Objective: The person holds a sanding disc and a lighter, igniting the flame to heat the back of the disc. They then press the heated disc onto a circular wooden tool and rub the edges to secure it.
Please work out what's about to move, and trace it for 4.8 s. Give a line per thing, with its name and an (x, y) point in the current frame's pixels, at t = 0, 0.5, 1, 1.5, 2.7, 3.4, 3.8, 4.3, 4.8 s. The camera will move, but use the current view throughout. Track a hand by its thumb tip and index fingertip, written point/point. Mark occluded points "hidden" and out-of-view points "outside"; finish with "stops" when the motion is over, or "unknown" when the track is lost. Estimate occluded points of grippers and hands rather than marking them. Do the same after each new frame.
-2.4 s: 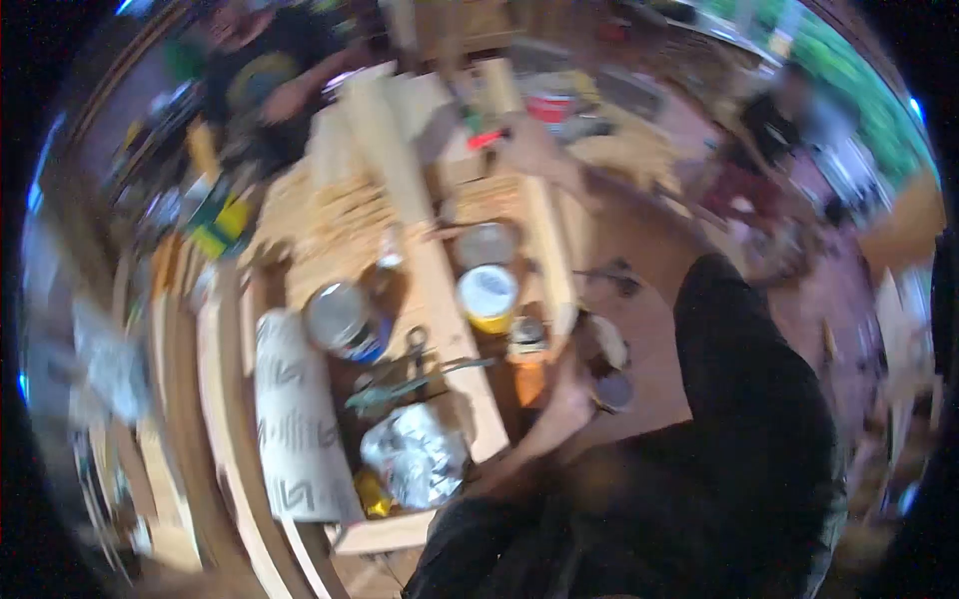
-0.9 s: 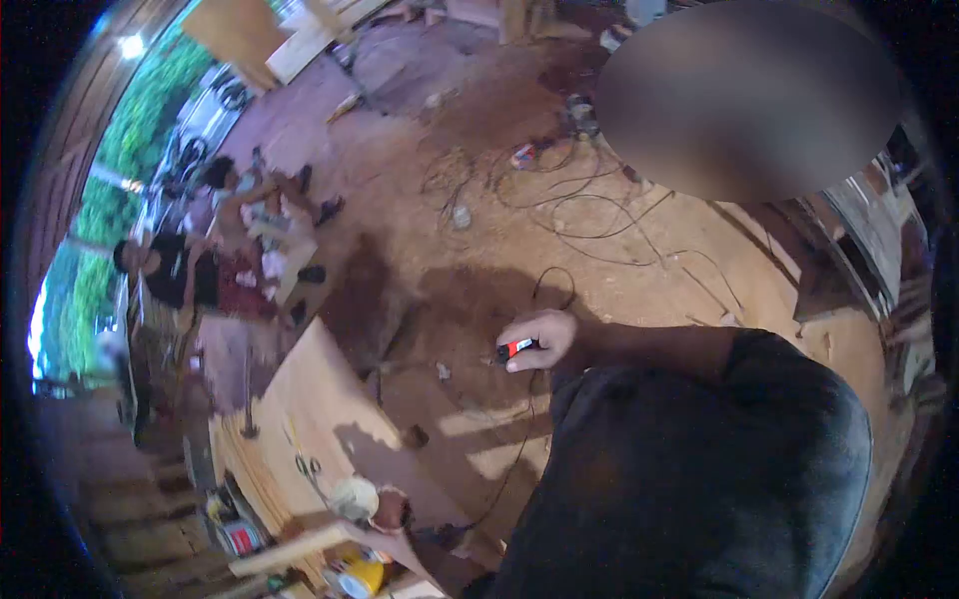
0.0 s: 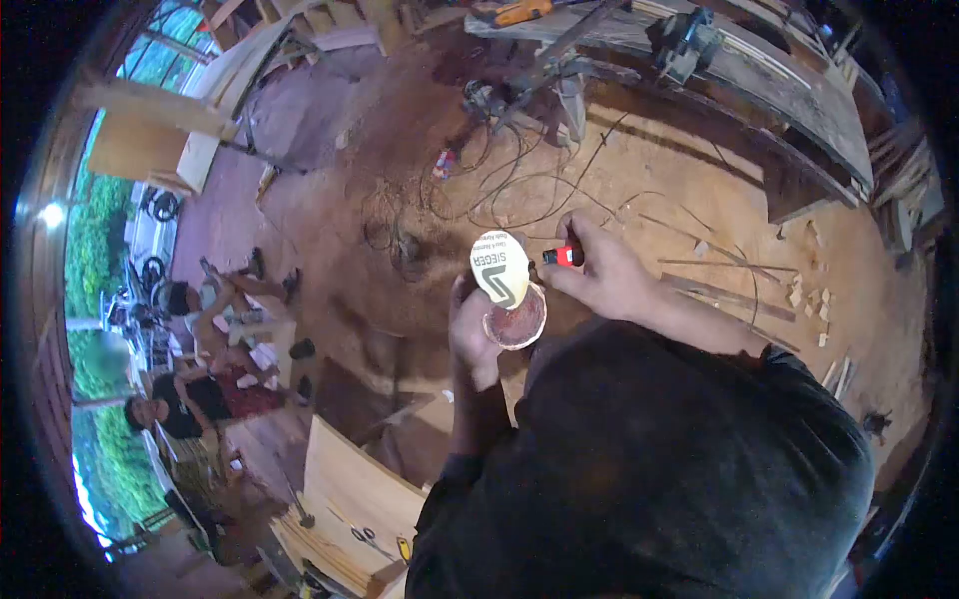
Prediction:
red lighter: (562, 256) (669, 159) (754, 120) (813, 118) (823, 75) stops
round sanding disc with printed white back: (499, 268) (604, 147) (698, 72) (785, 81) (810, 66) (818, 67) (817, 64) stops
circular wooden tool with reddish-brown face: (514, 317) (607, 190) (690, 96) (783, 95) (807, 73) (814, 71) (814, 70) stops
left hand: (483, 280)/(500, 250) (587, 134)/(604, 135) (679, 53)/(708, 72) (775, 68)/(788, 82) (810, 65)/(805, 62) (821, 67)/(813, 64) (822, 66)/(812, 62) (819, 61)/(809, 57) (824, 60)/(819, 59)
right hand: (553, 265)/(575, 244) (652, 160)/(664, 153) (744, 109)/(740, 121) (807, 109)/(807, 119) (825, 75)/(824, 79) stops

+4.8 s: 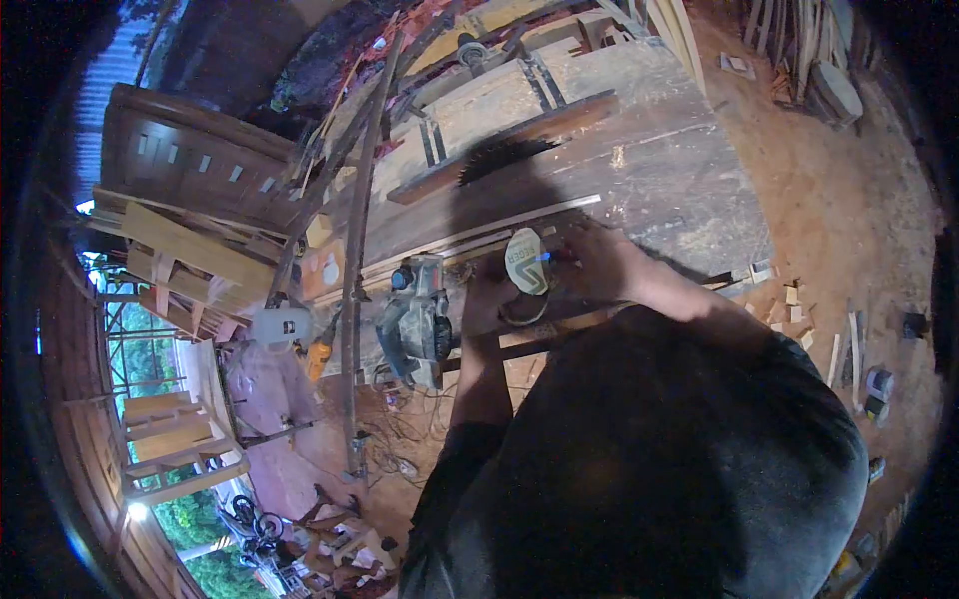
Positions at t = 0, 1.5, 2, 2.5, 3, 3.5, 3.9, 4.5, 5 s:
left hand: (521, 283)/(532, 249) (541, 282)/(528, 232) (526, 272)/(520, 228) unknown
right hand: (559, 265)/(566, 245) (542, 260)/(550, 236) (550, 272)/(549, 256) (556, 275)/(561, 249) (547, 262)/(558, 240) (551, 273)/(559, 258) (551, 255)/(564, 239) (546, 268)/(558, 251) (553, 274)/(564, 255)

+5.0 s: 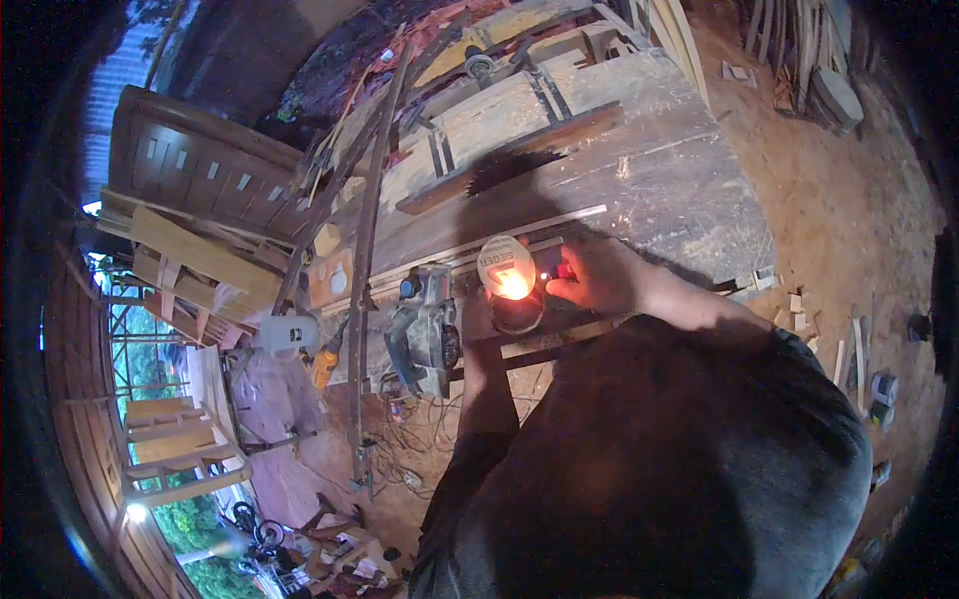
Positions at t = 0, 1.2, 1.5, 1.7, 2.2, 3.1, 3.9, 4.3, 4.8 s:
red lighter: (562, 271) (607, 285) (615, 280) (611, 271) (629, 250) (651, 232) (643, 245) (646, 238) (633, 247)
circular wooden tool with reddish-brown face: hidden (519, 337) (486, 319) (498, 313) (562, 236) (597, 233) (604, 248) (604, 251) (596, 246)
right hand: (562, 281)/(572, 263) (598, 297)/(596, 283) (609, 295)/(606, 276) (591, 294)/(578, 288) (617, 229)/(584, 229) (639, 239)/(660, 234) (634, 253)/(653, 239) (633, 247)/(654, 235) (624, 259)/(643, 243)

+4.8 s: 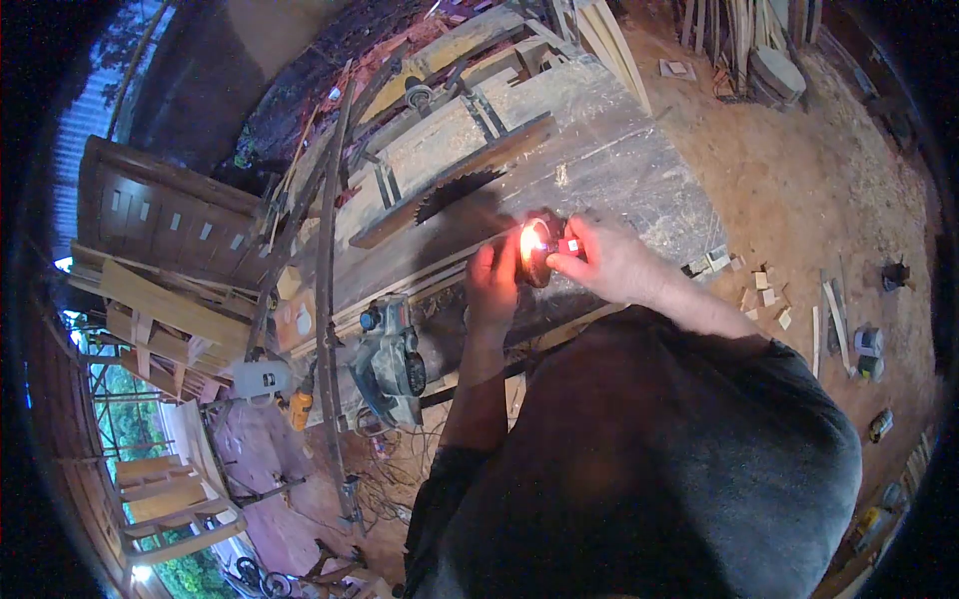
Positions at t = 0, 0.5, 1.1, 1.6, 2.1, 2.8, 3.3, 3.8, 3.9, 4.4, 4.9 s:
circular wooden tool with reddish-brown face: (535, 252) (529, 245) (523, 255) (531, 260) (527, 254) (524, 261) (522, 257) (516, 249) (514, 249) (511, 257) (511, 263)
left hand: (510, 240)/(518, 233) (501, 232)/(509, 226) (496, 246)/(501, 235) (509, 249)/(509, 235) (503, 242)/(512, 233) (490, 247)/(500, 240) (496, 247)/(503, 238) (485, 239)/(490, 228) (483, 241)/(487, 228) (483, 245)/(495, 230) (491, 249)/(495, 235)
right hand: (560, 258)/(578, 241) (564, 270)/(578, 250) (567, 259)/(580, 235) (560, 242)/(578, 223) (556, 255)/(575, 234) (559, 245)/(576, 225) (548, 257)/(563, 233) (554, 272)/(565, 248) (557, 269)/(565, 247) (557, 263)/(564, 235) (554, 244)/(568, 220)

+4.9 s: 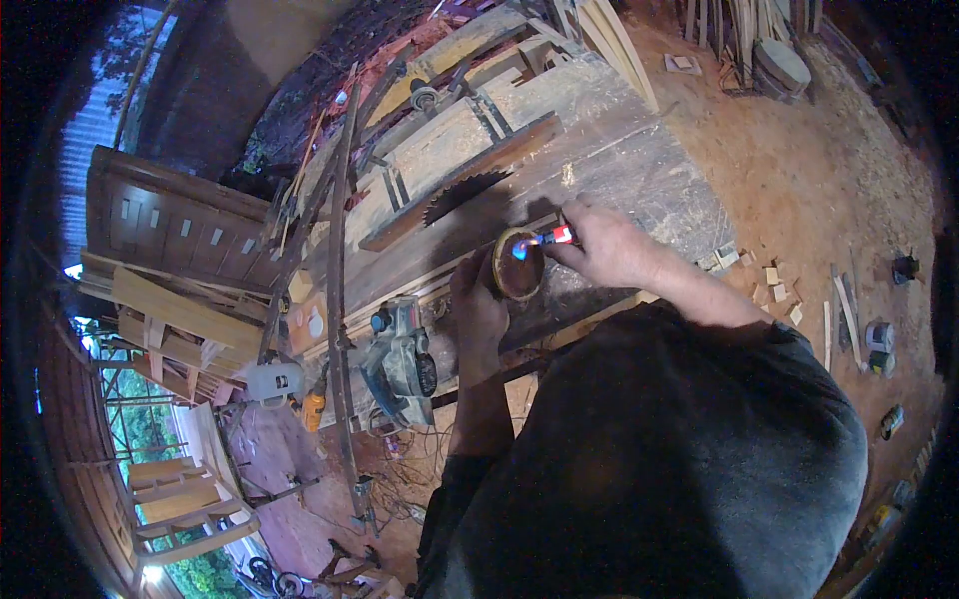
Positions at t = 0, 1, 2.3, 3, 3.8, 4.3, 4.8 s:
red lighter: (559, 235) (557, 263) (547, 234) (551, 230) (553, 257) (617, 222) (635, 233)
circular wooden tool with reddish-brown face: (517, 265) (512, 253) (519, 264) (521, 267) (516, 254) (465, 277) (364, 340)
left hand: (496, 251)/(500, 237) (484, 243)/(490, 226) (489, 252)/(492, 238) (487, 254)/(487, 242) (492, 252)/(500, 236) (426, 278)/(444, 252) (322, 338)/(333, 314)
right hand: (558, 245)/(572, 220) (565, 272)/(573, 251) (546, 246)/(563, 222) (551, 242)/(562, 214) (549, 268)/(560, 243) (610, 229)/(620, 206) (625, 229)/(631, 218)

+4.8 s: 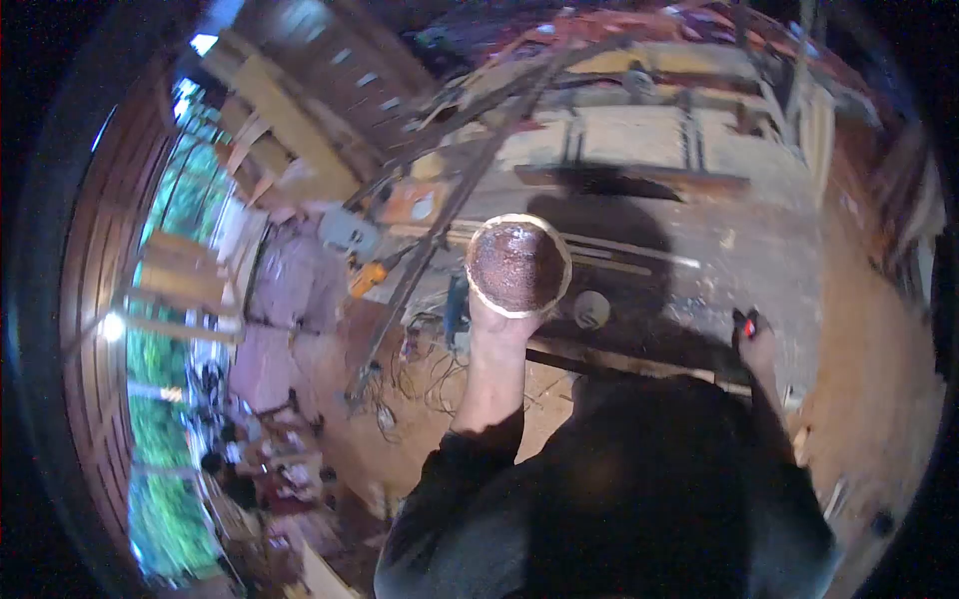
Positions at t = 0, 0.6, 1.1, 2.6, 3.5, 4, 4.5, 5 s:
red lighter: (748, 326) (751, 321) (755, 323) (663, 305) (646, 311) (641, 325) (667, 287) (712, 334)
circular wooden tool with reddish-brown face: (518, 265) (411, 279) (447, 288) (596, 312) (615, 315) (616, 303) (614, 316) (535, 318)
left hand: (477, 236)/(507, 223) (360, 281)/(378, 246) (382, 280)/(407, 248) (566, 315)/(574, 291) (596, 323)/(602, 292) (604, 316)/(601, 286) (584, 313)/(595, 292) (537, 335)/(535, 322)
right hand: (744, 317)/(752, 312) (741, 316)/(748, 309) (748, 319)/(752, 309) (653, 315)/(659, 296) (642, 318)/(656, 296) (636, 335)/(650, 313) (657, 294)/(672, 274) (701, 334)/(707, 320)

